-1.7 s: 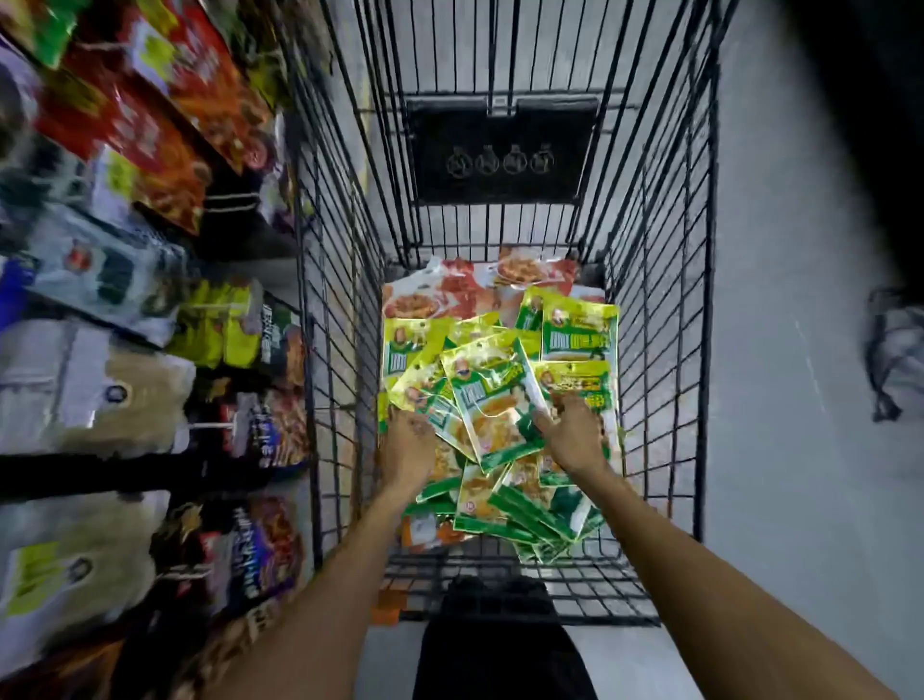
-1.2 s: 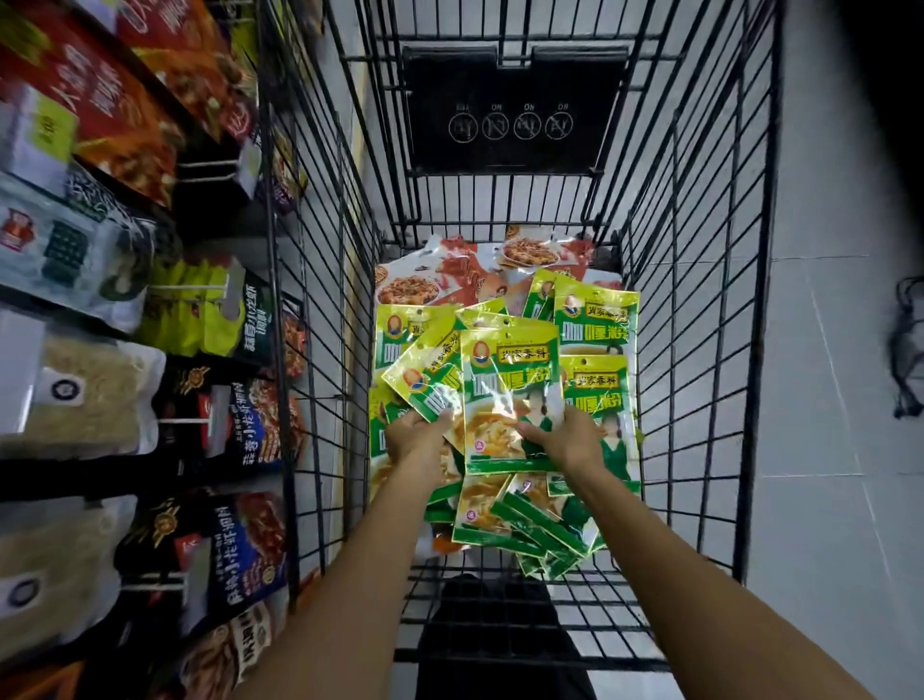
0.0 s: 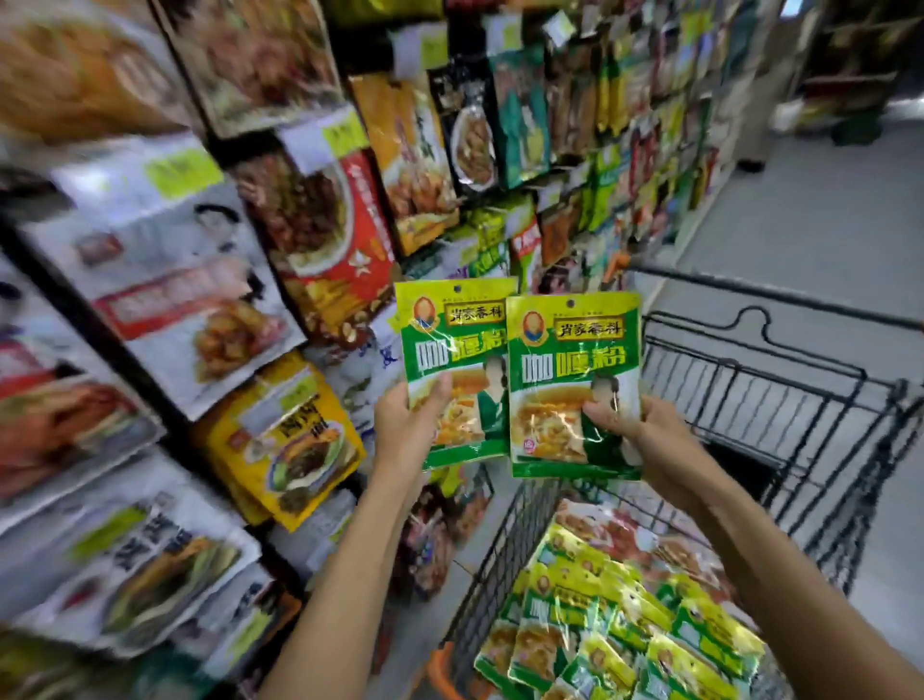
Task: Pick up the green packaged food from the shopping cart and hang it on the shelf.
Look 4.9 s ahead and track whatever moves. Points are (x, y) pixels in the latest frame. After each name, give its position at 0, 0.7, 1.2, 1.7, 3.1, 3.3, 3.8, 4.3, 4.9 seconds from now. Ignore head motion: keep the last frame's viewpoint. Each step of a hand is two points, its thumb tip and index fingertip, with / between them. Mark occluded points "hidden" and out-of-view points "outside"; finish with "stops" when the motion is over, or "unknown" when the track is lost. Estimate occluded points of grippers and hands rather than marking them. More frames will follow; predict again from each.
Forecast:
green curry powder packet: (575, 384) outside outside outside outside hidden hidden hidden hidden
right hand: (579, 407)/(579, 412) outside outside outside outside outside unknown

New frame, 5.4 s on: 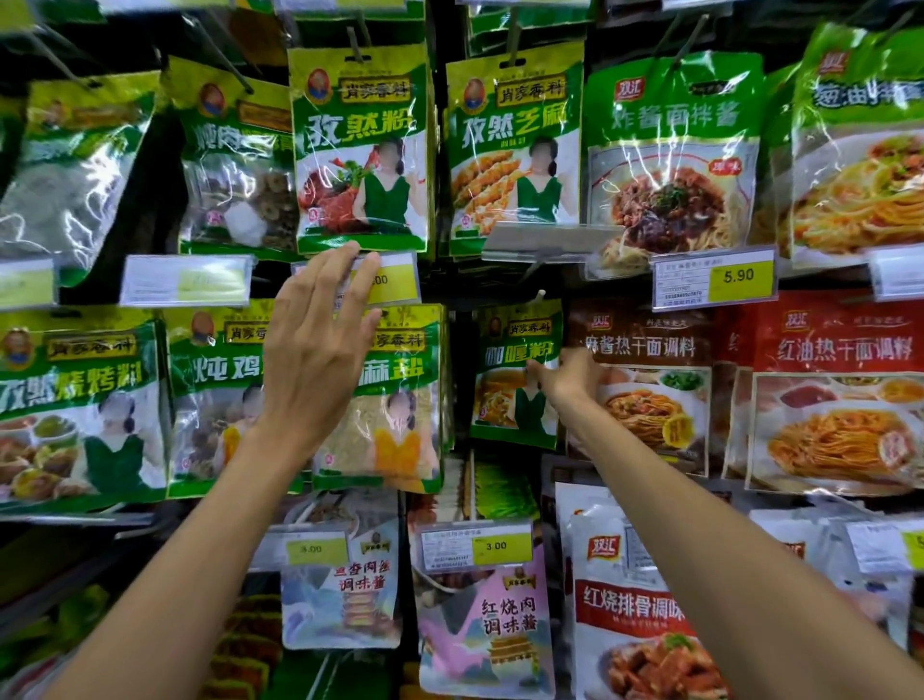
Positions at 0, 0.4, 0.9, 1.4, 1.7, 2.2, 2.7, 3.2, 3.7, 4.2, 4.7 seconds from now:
green curry powder packet: hidden hidden hidden hidden outside outside outside outside outside outside (866, 596)
left hand: (368, 300)/(356, 251) (366, 300)/(358, 253) (469, 411)/(474, 397) outside outside outside outside outside outside outside (808, 549)/(822, 563)
right hand: (526, 358)/(542, 368) (534, 362)/(546, 372) (616, 433)/(601, 438) unknown

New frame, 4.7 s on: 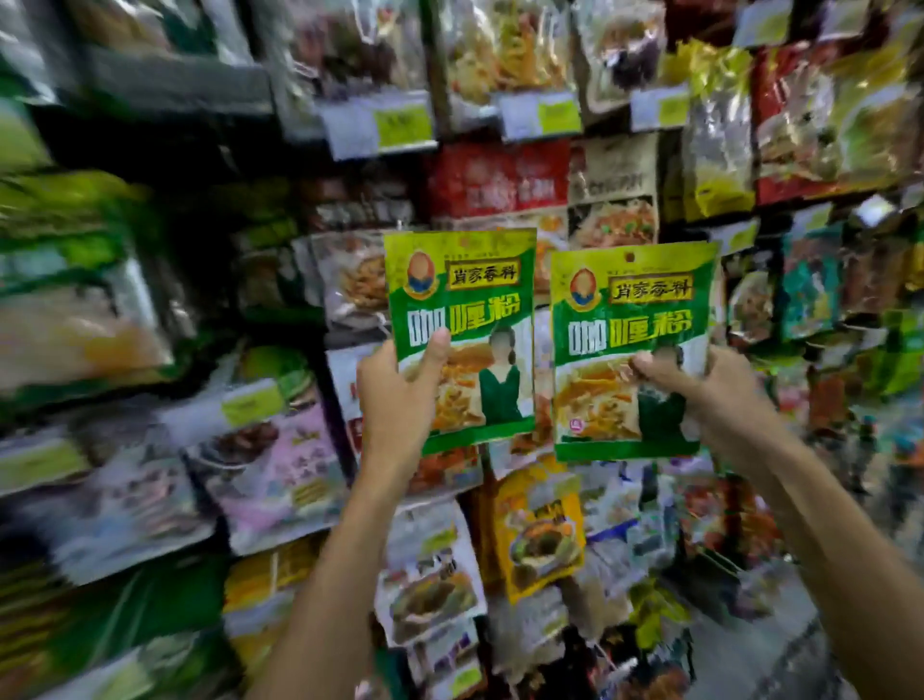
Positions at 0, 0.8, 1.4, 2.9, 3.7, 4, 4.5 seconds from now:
green curry powder packet: (631, 351) (260, 257) (271, 253) hidden hidden hidden hidden
green curry powder packet: (465, 339) outside outside (246, 264) (253, 251) (257, 250) (247, 248)
left hand: (444, 324)/(446, 329) outside outside outside outside outside outside
right hand: (637, 354)/(660, 392) (255, 228)/(260, 247) (264, 222)/(312, 230) (273, 253)/(277, 275) (272, 236)/(293, 248) (268, 238)/(307, 244) (313, 256)/(320, 251)

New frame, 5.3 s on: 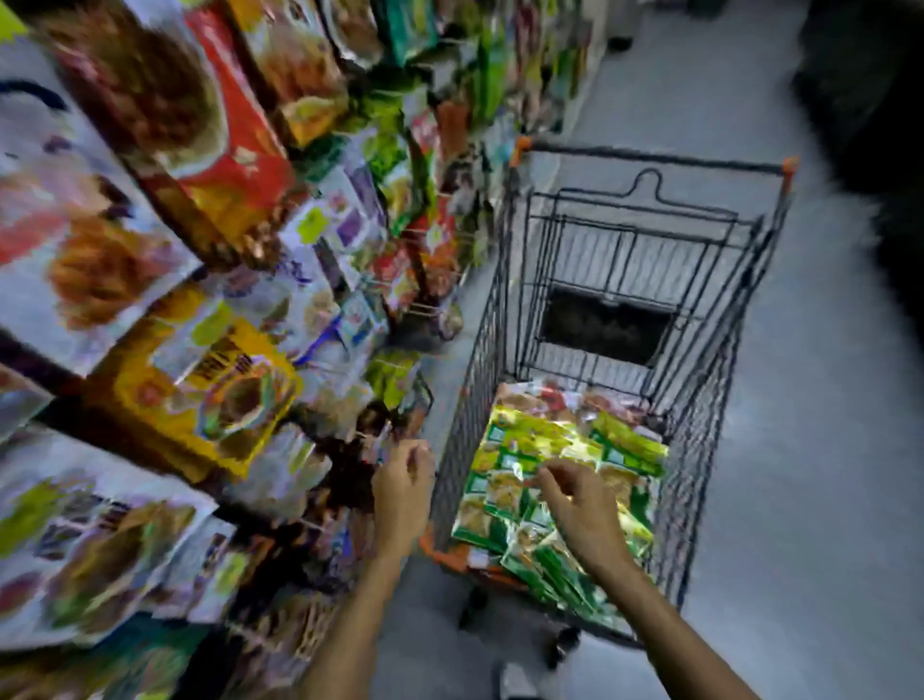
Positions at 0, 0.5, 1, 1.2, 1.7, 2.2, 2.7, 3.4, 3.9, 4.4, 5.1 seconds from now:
green curry powder packet: hidden (588, 529) (593, 544) (595, 542) (592, 540) (566, 527) (561, 392) outside hidden hidden hidden
green curry powder packet: (508, 485) (508, 485) (521, 480) (521, 479) (520, 482) (514, 483) (476, 362) hidden hidden hidden hidden
left hand: (419, 448)/(429, 451) (502, 484)/(502, 486) (507, 476)/(490, 466) (513, 471)/(494, 464) (521, 478)/(511, 473) (517, 488)/(507, 482) (469, 360)/(465, 357) unknown
right hand: (538, 471)/(532, 484) (597, 517)/(596, 519) (610, 538)/(643, 556) (610, 542)/(643, 558) (595, 543)/(626, 567) (569, 533)/(574, 539) (571, 393)/(575, 409) outside unknown

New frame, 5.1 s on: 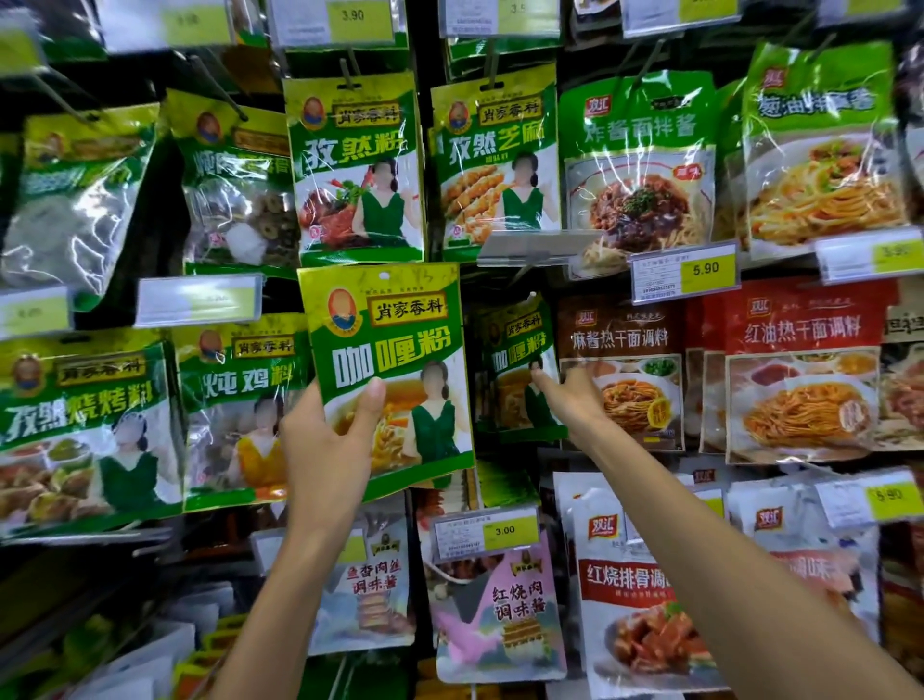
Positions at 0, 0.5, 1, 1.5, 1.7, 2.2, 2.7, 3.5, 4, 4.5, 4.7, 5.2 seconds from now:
green curry powder packet: (390, 378) (520, 412) (547, 392) (537, 381) (523, 373) (523, 369) (556, 392) hidden hidden hidden hidden hidden
left hand: (381, 373)/(370, 393) (504, 405)/(500, 400) (400, 290)/(369, 243) (403, 297)/(364, 257) (400, 298)/(364, 257) (407, 300)/(377, 256) outside outside unknown
right hand: (535, 368)/(551, 380) (542, 389)/(531, 419) (563, 373)/(567, 399) (550, 363)/(559, 384) (533, 354)/(551, 361) (550, 367)/(558, 374) outside unknown

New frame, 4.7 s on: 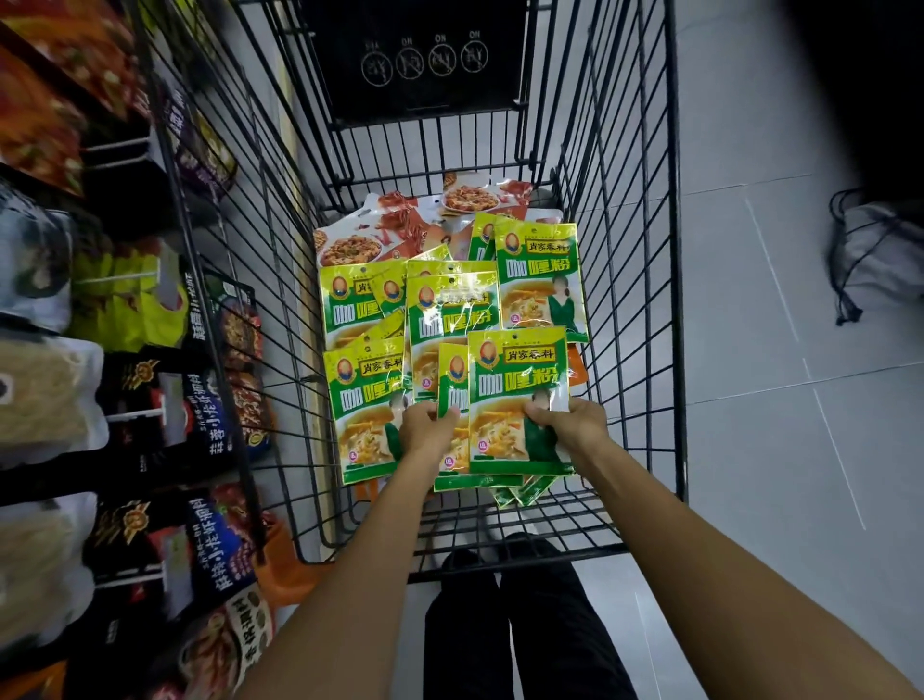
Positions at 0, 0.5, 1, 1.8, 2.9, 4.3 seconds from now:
green curry powder packet: (518, 400) (472, 277) hidden hidden hidden hidden
green curry powder packet: (453, 404) (327, 325) hidden hidden hidden hidden
left hand: (450, 406)/(448, 421) (271, 307)/(267, 322) unknown
right hand: (522, 409)/(534, 411) (477, 282)/(499, 294) unknown

